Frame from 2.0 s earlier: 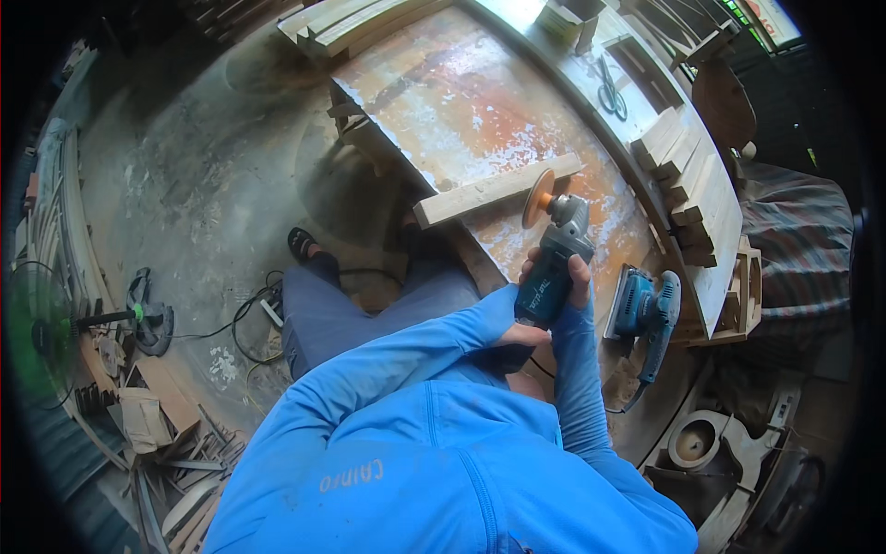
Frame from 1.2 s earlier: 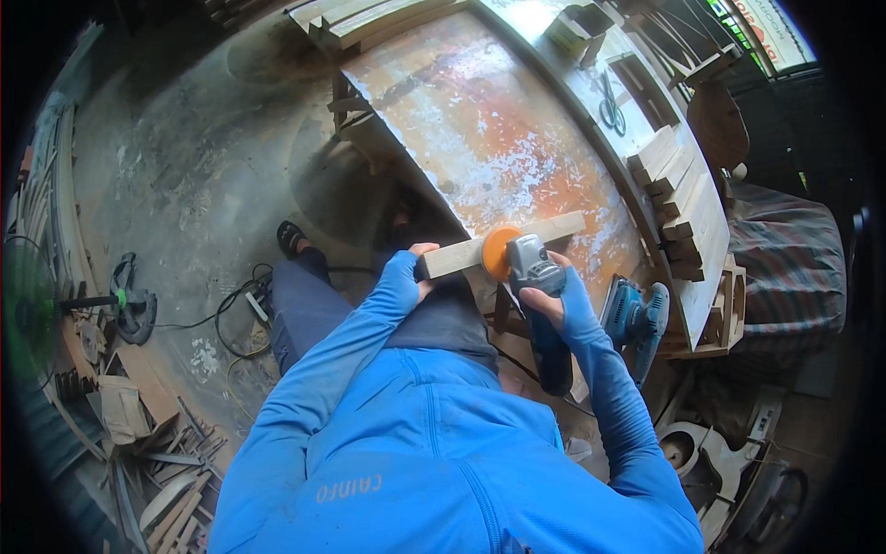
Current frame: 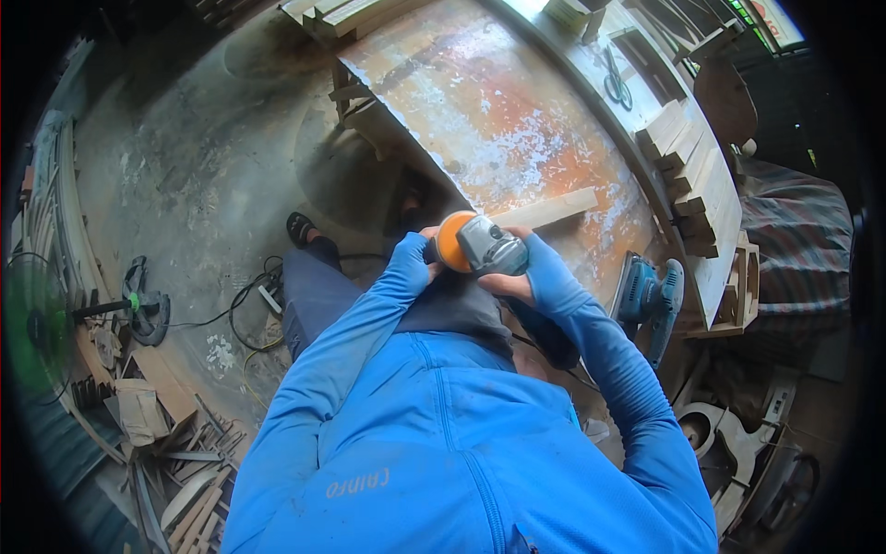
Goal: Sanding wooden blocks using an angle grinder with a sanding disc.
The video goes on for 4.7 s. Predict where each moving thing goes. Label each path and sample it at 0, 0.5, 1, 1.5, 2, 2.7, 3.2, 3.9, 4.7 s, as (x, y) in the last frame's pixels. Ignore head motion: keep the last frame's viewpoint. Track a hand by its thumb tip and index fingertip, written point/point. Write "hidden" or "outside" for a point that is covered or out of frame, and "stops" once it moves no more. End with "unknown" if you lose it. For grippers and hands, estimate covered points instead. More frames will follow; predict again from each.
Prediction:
teal angle grinder with orange sanding disc: (512, 274) (513, 270) (581, 270) (575, 274) (546, 283) (581, 266) (620, 257) (574, 263) (583, 291)
long pale wooden block: (512, 223) (512, 223) (513, 226) (512, 227) (507, 227) (506, 228) (506, 225) (504, 229) (498, 204)
left hand: (450, 262)/(448, 231) (450, 261)/(447, 232) (446, 265)/(448, 233) (430, 265)/(434, 233) (428, 267)/(429, 236) (426, 267)/(429, 238) (426, 261)/(428, 234) (421, 261)/(425, 238) (424, 252)/(427, 254)
right hand: (485, 286)/(506, 232) (485, 279)/(506, 229) (565, 253)/(578, 232) (553, 259)/(571, 234) (521, 282)/(542, 240) (557, 254)/(570, 232) (612, 232)/(618, 229) (553, 245)/(569, 225) (619, 276)/(584, 264)

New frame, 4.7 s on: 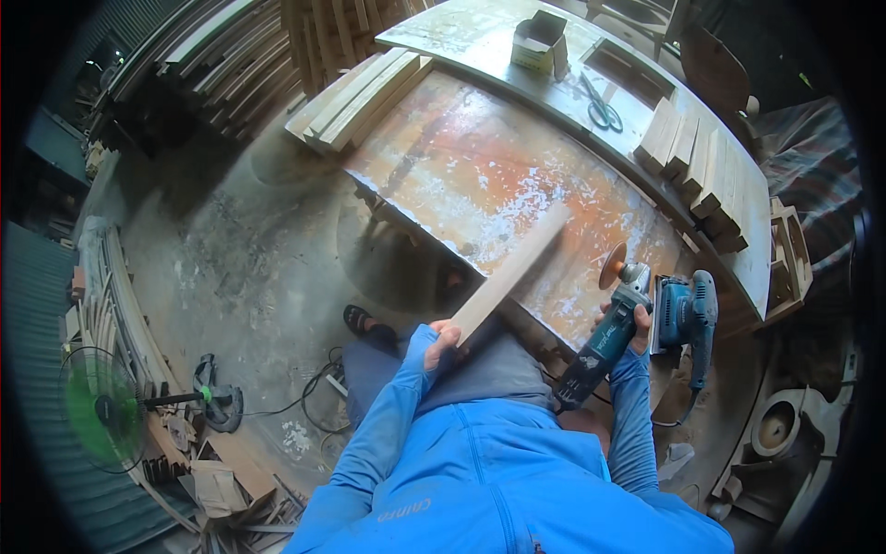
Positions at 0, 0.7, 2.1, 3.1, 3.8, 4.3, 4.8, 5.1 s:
teal angle grinder with orange sanding disc: (612, 330) (606, 342) (605, 337) (604, 347) (613, 347) (607, 345) (605, 339) (599, 341)
long pale wooden block: (509, 273) (479, 256) hidden hidden hidden hidden hidden hidden
long pale wooden block: (377, 100) (377, 100) (372, 98) (553, 272) (542, 267) (545, 277) (546, 286) (541, 287)
left hand: (456, 329)/(462, 329) (447, 327)/(444, 311) (345, 152)/(314, 140) (496, 291)/(494, 292) (468, 294)/(479, 303) (485, 324)/(473, 298) stops
right hand: (642, 306)/(609, 303) (617, 331)/(603, 316) (621, 327)/(600, 320) (624, 330)/(601, 323) (647, 336)/(607, 326) (643, 324)/(603, 318) (642, 311)/(602, 313) (634, 312)/(596, 314)

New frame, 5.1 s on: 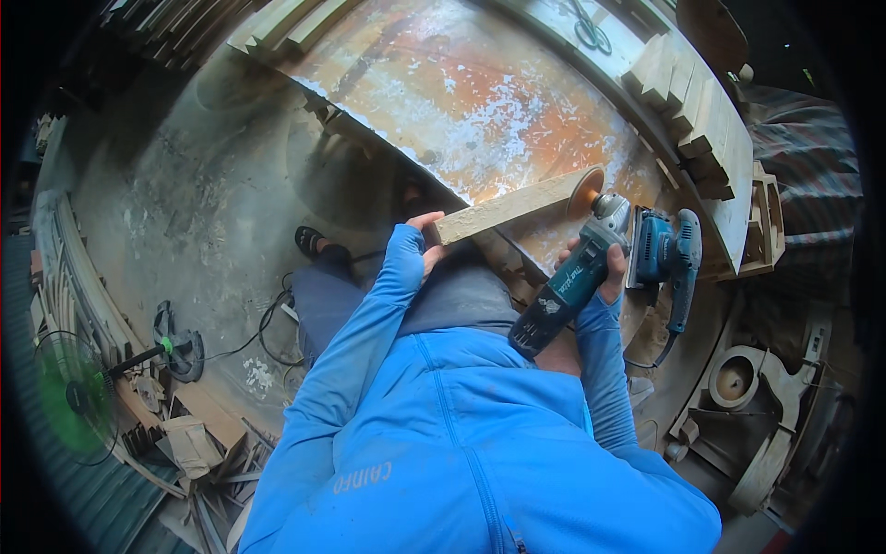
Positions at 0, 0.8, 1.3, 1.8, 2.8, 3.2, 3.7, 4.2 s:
teal angle grinder with orange sanding disc: (580, 271) (587, 275) (594, 266) (533, 268) (531, 265) (520, 272) (621, 249) (553, 273)
left hand: (448, 249)/(438, 217) (442, 229)/(448, 239) (452, 245)/(447, 214) (459, 258)/(451, 225) (452, 258)/(448, 227) (446, 254)/(442, 224) (436, 260)/(434, 233) (435, 266)/(432, 235)
right hand: (621, 245)/(576, 241) (629, 259)/(581, 247) (587, 267)/(599, 229) (507, 273)/(525, 221) (509, 277)/(530, 221) (494, 286)/(515, 228) (605, 225)/(612, 213) (528, 277)/(547, 228)

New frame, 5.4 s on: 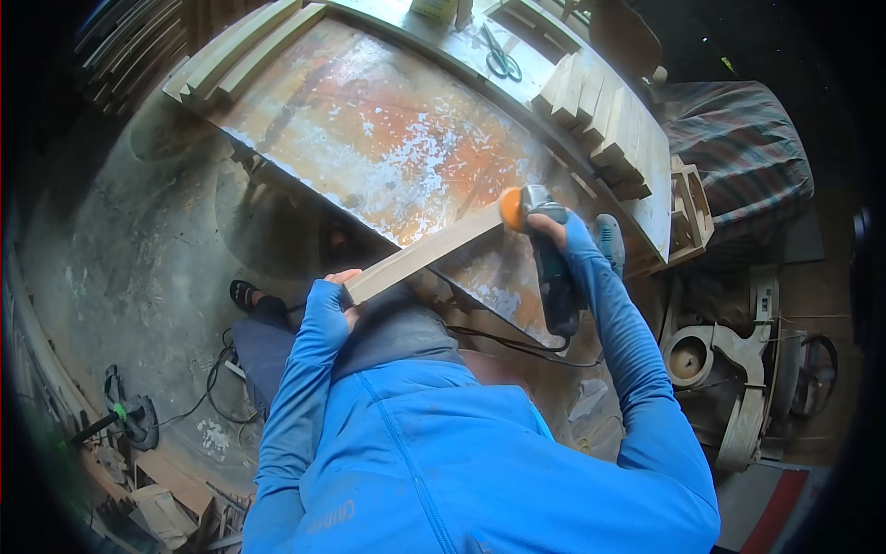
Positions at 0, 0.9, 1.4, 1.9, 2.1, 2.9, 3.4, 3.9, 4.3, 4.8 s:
teal angle grinder with orange sanding disc: (548, 247) (495, 283) (532, 290) (536, 305) (527, 305) (509, 281) (504, 270) (506, 284) stops
long pale wooden block: (429, 248) (428, 249) (417, 240) (562, 95) stops
long pale wooden block: (270, 48) (270, 48) (270, 48) (270, 48) (270, 48) (276, 52) (294, 57) (366, 103) (365, 101) (383, 144)
left hand: (363, 305)/(356, 274) (367, 307)/(359, 275) (374, 303)/(373, 300) (563, 158)/(554, 96) (507, 158)/(526, 106) (262, 101)/(226, 89) (275, 97)/(271, 102) (330, 176)/(316, 130) (351, 147)/(346, 149) (341, 212)/(330, 171)
right hand: (531, 219)/(534, 218) (470, 287)/(482, 246) (565, 271)/(529, 260) (567, 297)/(524, 282) (561, 299)/(522, 282) (544, 263)/(501, 263) (530, 250)/(492, 255) (538, 260)/(498, 262) stops

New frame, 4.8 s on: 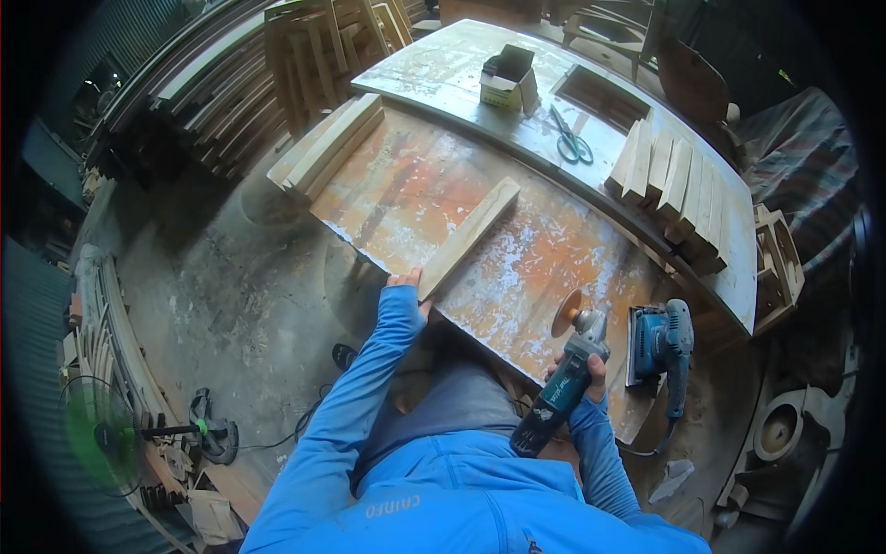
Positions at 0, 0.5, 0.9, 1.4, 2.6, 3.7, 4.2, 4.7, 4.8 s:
teal angle grinder with orange sanding disc: (566, 379) (569, 382) (575, 389) (571, 387) (536, 367) (527, 359) (586, 333) (479, 379) (483, 375)
long pale wooden block: (467, 240) (476, 245) (433, 191) (441, 247) (484, 316) (482, 331) stops
left hand: (429, 301)/(418, 266) (429, 301)/(424, 265) (379, 243)/(388, 243) (396, 291)/(411, 295) (436, 361)/(422, 337) (430, 378)/(422, 353) stops
right hand: (598, 355)/(565, 353) (598, 358)/(566, 355) (607, 367)/(575, 363) (602, 364)/(567, 361) (521, 379)/(541, 332) (503, 364)/(519, 322) (571, 312)/(573, 308) (458, 402)/(466, 347) (463, 397)/(472, 342)

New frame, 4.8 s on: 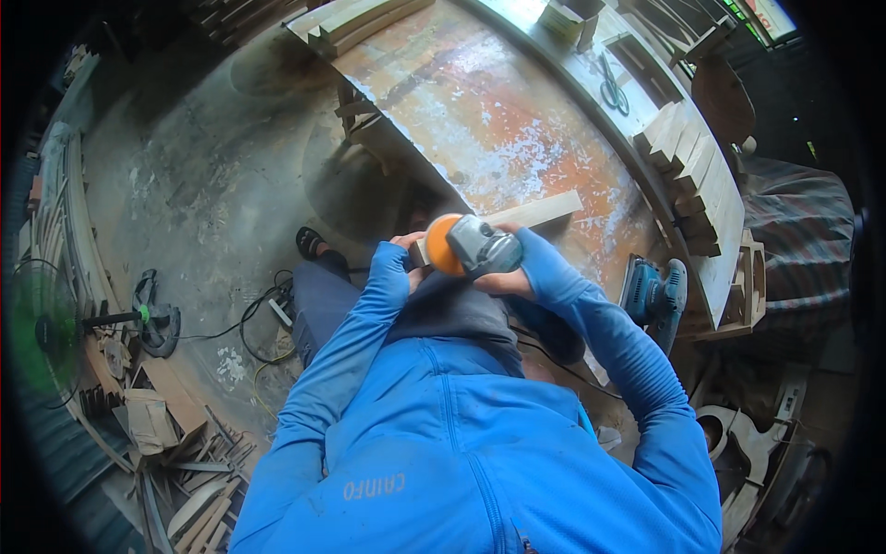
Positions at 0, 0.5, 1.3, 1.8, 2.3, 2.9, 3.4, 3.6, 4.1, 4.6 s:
teal angle grinder with orange sanding disc: (504, 269) (500, 267) (512, 283) (609, 254) (521, 264) (584, 299) (596, 299) (591, 309) (576, 296) (544, 281)
long pale wooden block: (498, 226) (496, 227) (491, 229) (489, 230) (493, 226) (483, 162) (466, 162) (517, 175) (502, 196) (509, 235)
left hand: (429, 267)/(424, 238) (426, 270)/(424, 240) (419, 270)/(416, 244) (415, 267)/(416, 240) (423, 266)/(419, 241) (484, 270)/(485, 242) (461, 105)/(461, 97) (476, 202)/(472, 175) (438, 226)/(434, 207) (447, 277)/(445, 249)
right hand: (482, 287)/(493, 232) (479, 284)/(488, 230) (496, 295)/(512, 244) (600, 229)/(601, 224) (501, 273)/(511, 229) (621, 275)/(588, 269) (629, 276)/(593, 271) (622, 292)/(588, 287) (604, 276)/(576, 269) (543, 282)/(551, 246)

